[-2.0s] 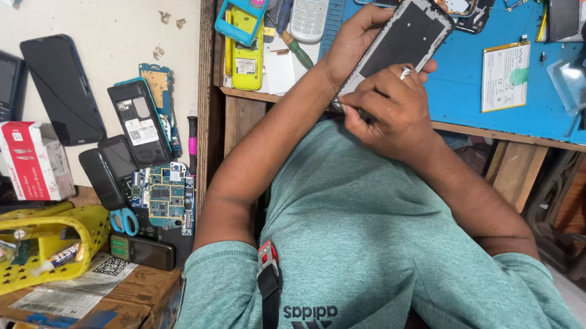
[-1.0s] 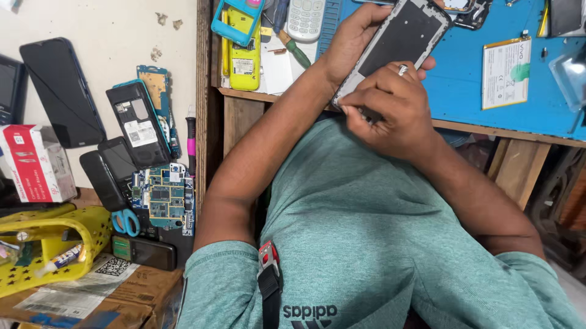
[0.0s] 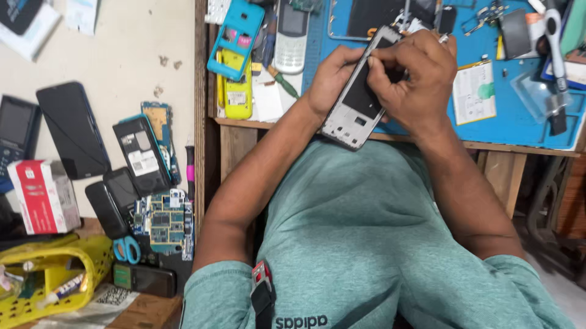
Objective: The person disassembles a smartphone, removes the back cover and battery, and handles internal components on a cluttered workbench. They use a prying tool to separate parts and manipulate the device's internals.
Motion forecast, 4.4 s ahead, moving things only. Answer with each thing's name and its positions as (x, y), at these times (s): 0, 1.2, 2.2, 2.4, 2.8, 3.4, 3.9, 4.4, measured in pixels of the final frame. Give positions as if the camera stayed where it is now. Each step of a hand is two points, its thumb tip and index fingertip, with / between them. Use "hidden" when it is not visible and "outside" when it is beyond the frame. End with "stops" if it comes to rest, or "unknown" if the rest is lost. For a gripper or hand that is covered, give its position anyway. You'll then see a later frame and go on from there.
smartphone mid-frame chassis: (362, 90) (362, 92) (360, 57) (390, 73) (388, 122) (403, 93) (442, 88) (425, 105)
small metal prying blade: hidden hidden (414, 81) (423, 74) (441, 59) (473, 35) (489, 44) hidden
left hand: (358, 54)/(388, 68) (356, 52)/(390, 71) (354, 68)/(364, 10) (413, 131)/(391, 8) (395, 63)/(436, 90) (377, 56)/(455, 71) (428, 114)/(478, 72) (413, 145)/(447, 86)
right hand: (373, 65)/(380, 62) (379, 63)/(382, 57) (432, 84)/(426, 82) (448, 69)/(442, 66) (458, 73)/(453, 69) (495, 45)/(504, 31) (502, 57)/(507, 52) (443, 100)/(452, 81)

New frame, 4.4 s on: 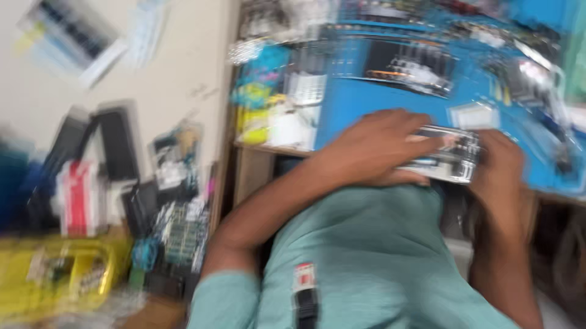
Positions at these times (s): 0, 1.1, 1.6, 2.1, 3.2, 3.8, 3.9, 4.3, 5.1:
smartphone mid-frame chassis: (435, 154) (397, 128) stops
replacement screen with orange flex cable: (71, 29) hidden (71, 41) outside (452, 57) (426, 44) (426, 46) (427, 45) (434, 71)
small metal prying blade: hidden (444, 140) (444, 140) (444, 140) (444, 140) (444, 140) (444, 140) (453, 134) (475, 120)
right hand: (453, 152)/(462, 137) (453, 141)/(461, 136) (459, 136)/(467, 131) (464, 139)/(474, 135) (488, 132)/(496, 125) (459, 153)/(460, 144) (458, 153)/(460, 144) (469, 154)/(470, 143) (493, 121)/(488, 112)

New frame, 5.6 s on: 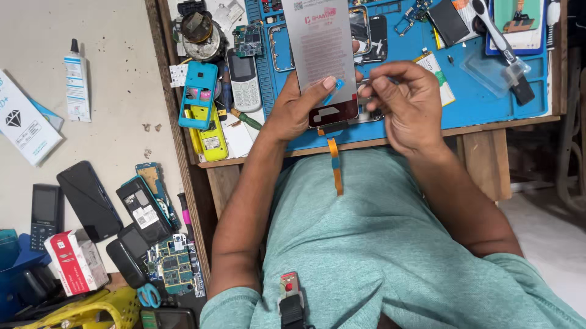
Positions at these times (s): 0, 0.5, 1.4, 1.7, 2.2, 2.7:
small metal prying blade: (365, 81) (358, 86) (358, 93) (357, 96) stops
left hand: (333, 78)/(348, 49) (328, 74)/(345, 45) (324, 70)/(345, 47) (324, 72)/(346, 50) (326, 74)/(348, 52) (329, 75)/(349, 55)
right hand: (380, 79)/(377, 72) (368, 82)/(366, 76) (367, 89)/(362, 85) (365, 91)/(361, 89) (365, 92)/(361, 89) (364, 97)/(361, 91)

